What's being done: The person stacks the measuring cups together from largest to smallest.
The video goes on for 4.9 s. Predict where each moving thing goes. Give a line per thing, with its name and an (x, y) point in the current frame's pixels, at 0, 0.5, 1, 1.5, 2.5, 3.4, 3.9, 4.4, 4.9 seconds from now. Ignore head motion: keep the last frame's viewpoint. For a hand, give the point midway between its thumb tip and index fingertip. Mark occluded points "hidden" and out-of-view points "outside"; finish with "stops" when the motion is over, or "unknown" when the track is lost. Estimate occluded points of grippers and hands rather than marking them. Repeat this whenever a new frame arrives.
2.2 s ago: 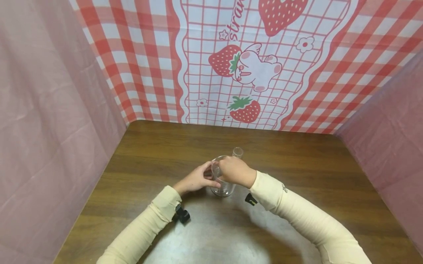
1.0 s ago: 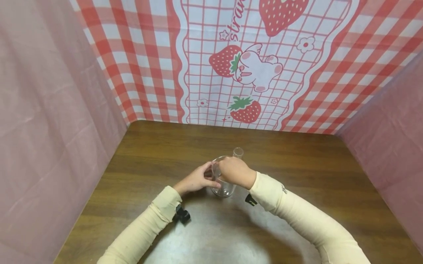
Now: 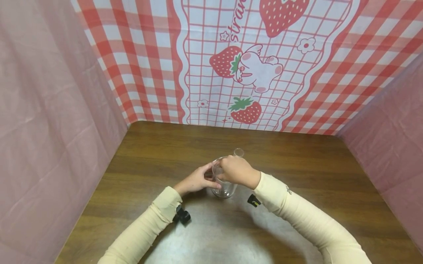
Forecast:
right hand: (220, 172) (220, 171) (221, 168) (223, 165) (225, 163) (228, 158) (229, 158) (231, 155) (233, 153)

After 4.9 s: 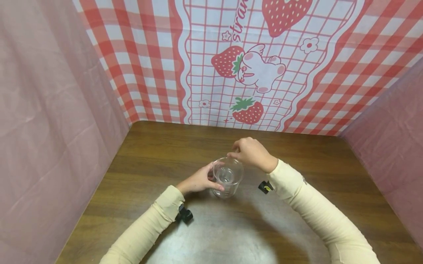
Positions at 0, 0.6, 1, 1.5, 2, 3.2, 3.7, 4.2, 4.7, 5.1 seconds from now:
right hand: (234, 153) (236, 152) (238, 151) (240, 151) (241, 150) (243, 154) (243, 155) (244, 154) (244, 150) (243, 147)

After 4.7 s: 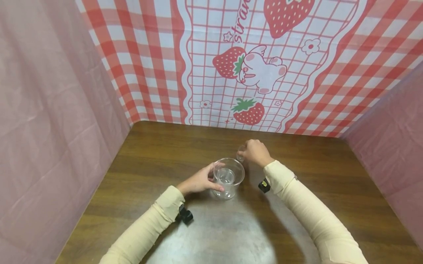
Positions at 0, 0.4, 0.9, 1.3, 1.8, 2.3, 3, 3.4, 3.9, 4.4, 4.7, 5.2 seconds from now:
smallest clear measuring cup: (241, 154) (240, 151) (239, 149) (236, 147) (234, 147) (231, 148) (229, 151) (229, 155) (228, 160) (227, 166) (225, 170) (225, 174)
right hand: (244, 151) (244, 148) (241, 146) (238, 146) (236, 146) (234, 147) (231, 150) (230, 154) (229, 159) (229, 165) (228, 168) (227, 172)

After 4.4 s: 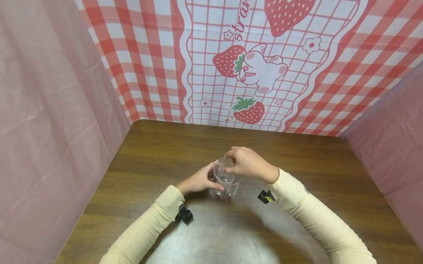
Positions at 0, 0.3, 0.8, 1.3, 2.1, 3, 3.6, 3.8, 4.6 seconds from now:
smallest clear measuring cup: (227, 165) (226, 169) (225, 173) (222, 174) (223, 174) (226, 177) stops
right hand: (229, 165) (228, 167) (227, 172) (226, 174) (225, 174) (225, 167) (234, 162) (238, 164) (238, 178)

